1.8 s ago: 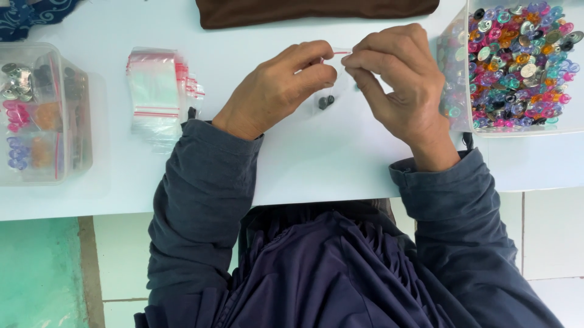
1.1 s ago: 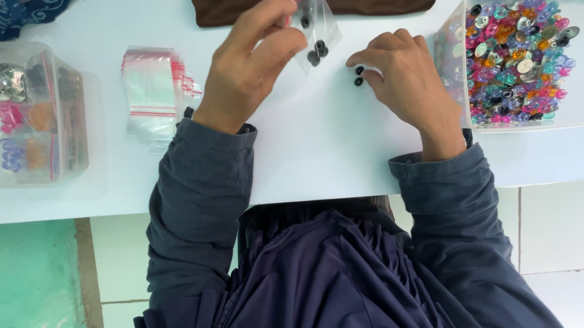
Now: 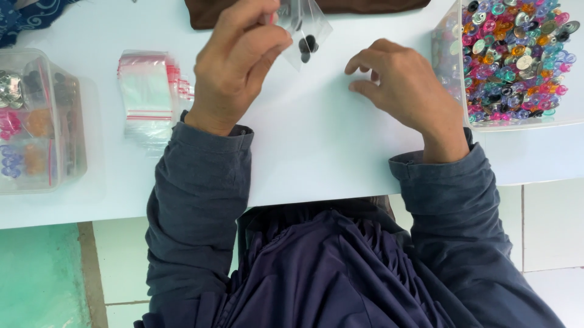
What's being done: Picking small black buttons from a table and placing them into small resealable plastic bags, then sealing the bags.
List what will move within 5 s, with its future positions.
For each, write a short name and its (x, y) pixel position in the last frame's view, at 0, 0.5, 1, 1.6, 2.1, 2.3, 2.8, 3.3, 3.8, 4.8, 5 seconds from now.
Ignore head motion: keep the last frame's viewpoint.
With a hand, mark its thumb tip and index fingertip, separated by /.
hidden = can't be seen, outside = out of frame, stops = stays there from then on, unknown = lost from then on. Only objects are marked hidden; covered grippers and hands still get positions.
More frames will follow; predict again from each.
small clear zip bag with black buttons: (304, 32) (323, 58) (327, 60) (323, 62) (315, 49) (325, 61) (330, 40) (323, 50) (338, 39) (332, 40) (337, 34)
left hand: (280, 34)/(284, 37) (299, 65)/(313, 72) (308, 60)/(314, 73) (309, 66)/(308, 63) (296, 46)/(296, 43) (308, 55)/(306, 55) (329, 74)/(331, 67) (323, 61)/(298, 86) (326, 69)/(325, 66) (318, 63)/(317, 66) (318, 59)/(320, 61)
right hand: (355, 86)/(351, 75) (370, 63)/(356, 65) (368, 34)/(358, 41) (343, 65)/(357, 4) (332, 70)/(334, 27) (331, 71)/(330, 73) (342, 52)/(342, 55) (334, 57)/(350, 72) (340, 51)/(341, 46) (332, 55)/(340, 21) (337, 54)/(336, 48)

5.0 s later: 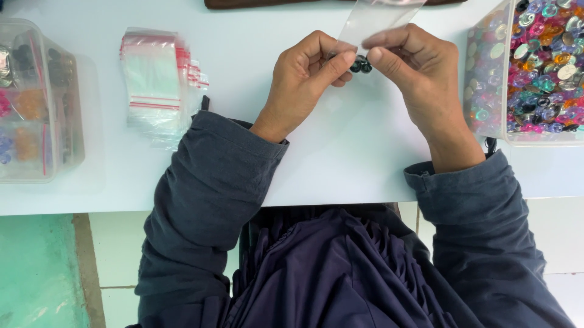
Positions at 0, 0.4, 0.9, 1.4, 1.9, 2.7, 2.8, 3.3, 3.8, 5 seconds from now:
small clear zip bag with black buttons: (374, 29) (377, 34) (391, 33) (395, 34) (372, 37) (364, 38) (363, 38) (368, 38) (373, 36) (373, 42)
left hand: (351, 56)/(351, 58) (361, 71)/(366, 61) (358, 69)/(362, 69) (356, 59)/(356, 48) (364, 73)/(363, 70) (346, 48)/(362, 48) (347, 48)/(362, 51) (348, 50)/(362, 55) (362, 62)/(364, 48) (362, 69)/(362, 56)
right hand: (371, 51)/(368, 44) (381, 45)/(387, 24) (375, 52)/(376, 37) (376, 51)/(373, 38) (382, 45)/(378, 31) (387, 38)/(374, 39) (383, 41)/(371, 46) (368, 56)/(366, 51) (372, 56)/(371, 57) (373, 51)/(378, 59)

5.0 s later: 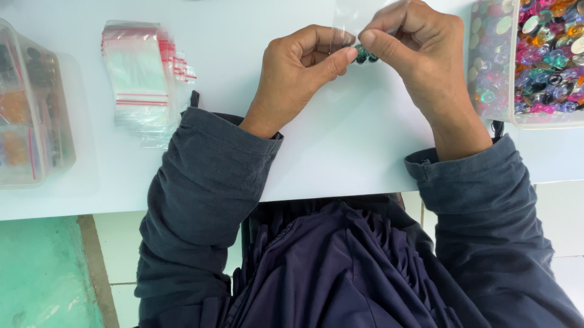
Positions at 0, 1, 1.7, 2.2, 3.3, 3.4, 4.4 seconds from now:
left hand: (352, 54)/(353, 40) (341, 36)/(348, 45) (353, 54)/(353, 55) (355, 55)/(355, 38) (349, 44)/(349, 38) (347, 45)/(347, 40) (361, 64)/(361, 34)
right hand: (364, 34)/(370, 43) (354, 44)/(361, 45) (376, 25)/(369, 20) (377, 22)/(376, 14) (356, 36)/(356, 30) (368, 26)/(366, 24) (386, 19)/(384, 27)

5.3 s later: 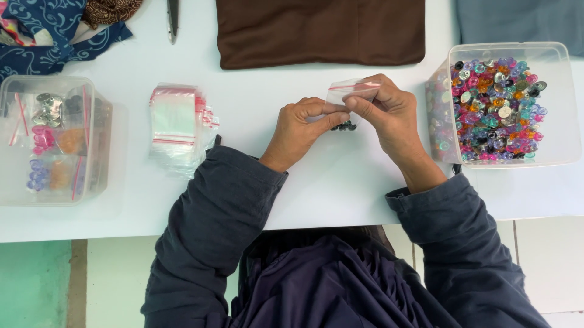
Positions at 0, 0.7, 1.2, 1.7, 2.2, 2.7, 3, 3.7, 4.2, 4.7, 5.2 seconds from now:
small clear zip bag with black buttons: (349, 103) (344, 101) (338, 95) (326, 100) (330, 97) (342, 104) (344, 109) (355, 98) (345, 103) (339, 100) (341, 98)
left hand: (346, 119)/(349, 113) (334, 101)/(336, 105) (329, 95)/(331, 88) (333, 100)/(334, 100) (338, 104)/(339, 104) (342, 112)/(344, 111) (344, 115)/(345, 115) (345, 113)/(342, 99) (331, 98)/(332, 96) (327, 95)/(327, 92) (328, 96)/(328, 90)
right hand: (349, 102)/(350, 97) (354, 99)/(355, 88) (336, 109)/(339, 115) (331, 121)/(327, 116) (348, 102)/(343, 95) (354, 96)/(358, 101) (348, 104)/(349, 103) (355, 99)/(355, 98) (350, 104)/(352, 101) (365, 91)/(366, 84) (366, 88)/(367, 85)

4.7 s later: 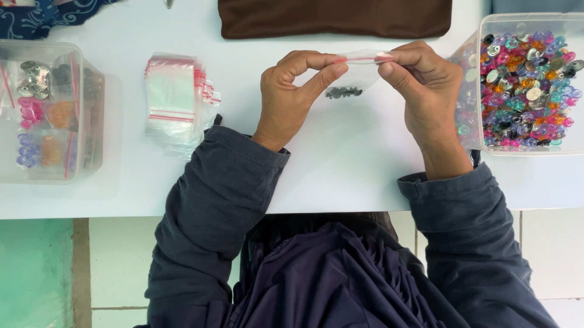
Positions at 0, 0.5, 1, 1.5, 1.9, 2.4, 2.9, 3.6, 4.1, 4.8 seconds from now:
left hand: (341, 69)/(341, 64) (342, 69)/(342, 63) (339, 66)/(339, 61) (336, 64)/(337, 63) (334, 64)/(337, 63) (337, 65)/(339, 67) (340, 68)/(340, 69) (339, 68)/(340, 70) (339, 70)/(340, 73) (354, 80)/(351, 84)
right hand: (382, 65)/(384, 56) (384, 62)/(386, 58) (386, 61)/(388, 55) (384, 62)/(387, 58) (385, 62)/(389, 61) (387, 62)/(392, 63) (388, 62)/(391, 64) (384, 64)/(388, 66) (384, 65)/(387, 65) (366, 76)/(368, 77)

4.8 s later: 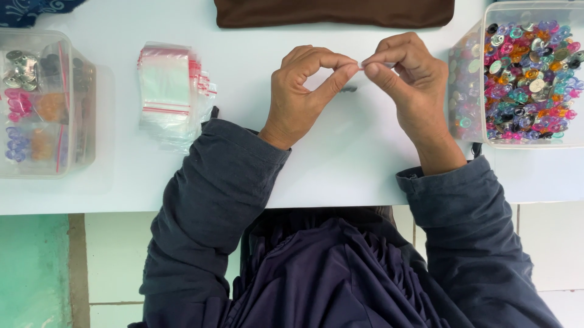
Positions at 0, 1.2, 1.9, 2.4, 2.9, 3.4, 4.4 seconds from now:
small clear zip bag with black buttons: (356, 76) (365, 75) (346, 77) (352, 70) (370, 54) (353, 78) (364, 67)
left hand: (355, 70)/(352, 74) (350, 68)/(350, 73) (348, 67)/(350, 66) (353, 74)/(355, 66) (339, 56)/(336, 34) (352, 75)/(349, 77) (356, 80)/(355, 79)
right hand: (367, 66)/(369, 67) (356, 80)/(357, 71) (378, 60)/(383, 66) (369, 64)/(370, 65) (391, 52)/(392, 61) (363, 78)/(367, 76) (343, 88)/(349, 92)

